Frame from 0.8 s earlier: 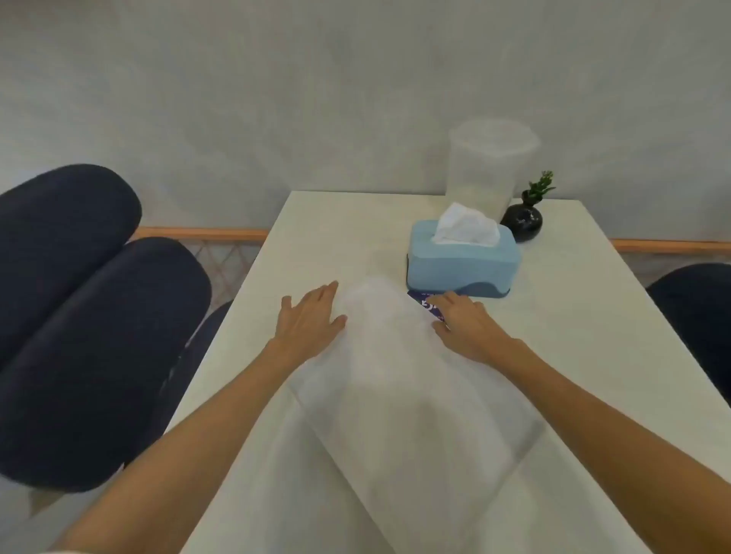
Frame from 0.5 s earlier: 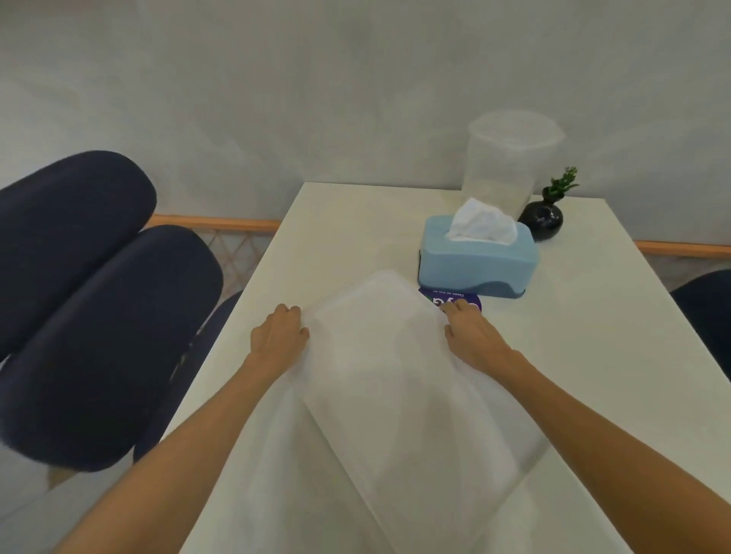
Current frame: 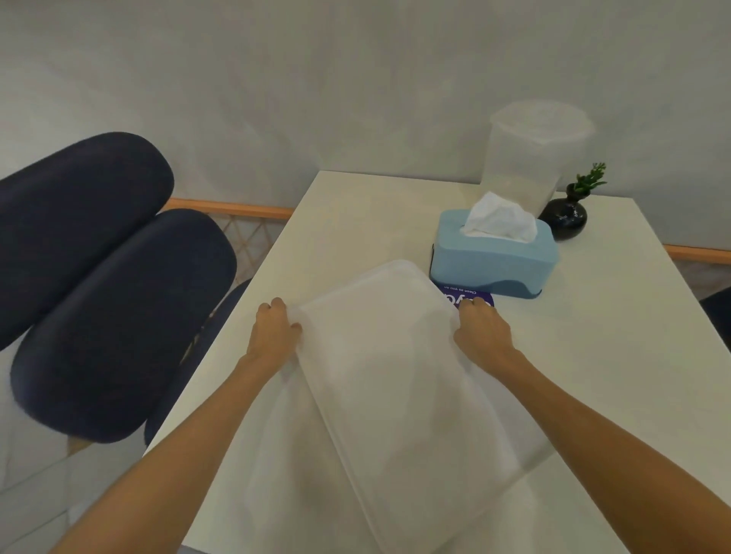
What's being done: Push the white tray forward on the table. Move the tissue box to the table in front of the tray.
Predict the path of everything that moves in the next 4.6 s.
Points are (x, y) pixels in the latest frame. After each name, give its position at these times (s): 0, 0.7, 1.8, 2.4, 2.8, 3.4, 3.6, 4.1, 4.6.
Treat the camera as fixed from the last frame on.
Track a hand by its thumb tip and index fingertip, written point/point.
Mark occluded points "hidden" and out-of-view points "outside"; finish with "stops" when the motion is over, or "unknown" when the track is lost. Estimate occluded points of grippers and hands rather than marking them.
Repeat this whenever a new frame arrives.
white rectangular tray: (411, 386) (384, 374) (316, 322) stops
light blue tissue box: (493, 252) (493, 252) (493, 252) (493, 252) (493, 252) (489, 254) (489, 254) (471, 224) (378, 181)
left hand: (295, 324)/(283, 313) (290, 338)/(288, 331) (266, 270)/(271, 264) (302, 246)/(305, 229) (400, 211)/(398, 200) (446, 220)/(441, 246) (450, 221)/(446, 247) (426, 199)/(426, 216) (338, 156)/(339, 170)
right hand: (465, 329)/(466, 307) (447, 329)/(452, 309) (396, 314)/(396, 309) (416, 293)/(405, 303) (525, 225)/(527, 217) (542, 232)/(534, 254) (544, 232)/(537, 253) (527, 205)/(521, 215) (421, 164)/(419, 180)

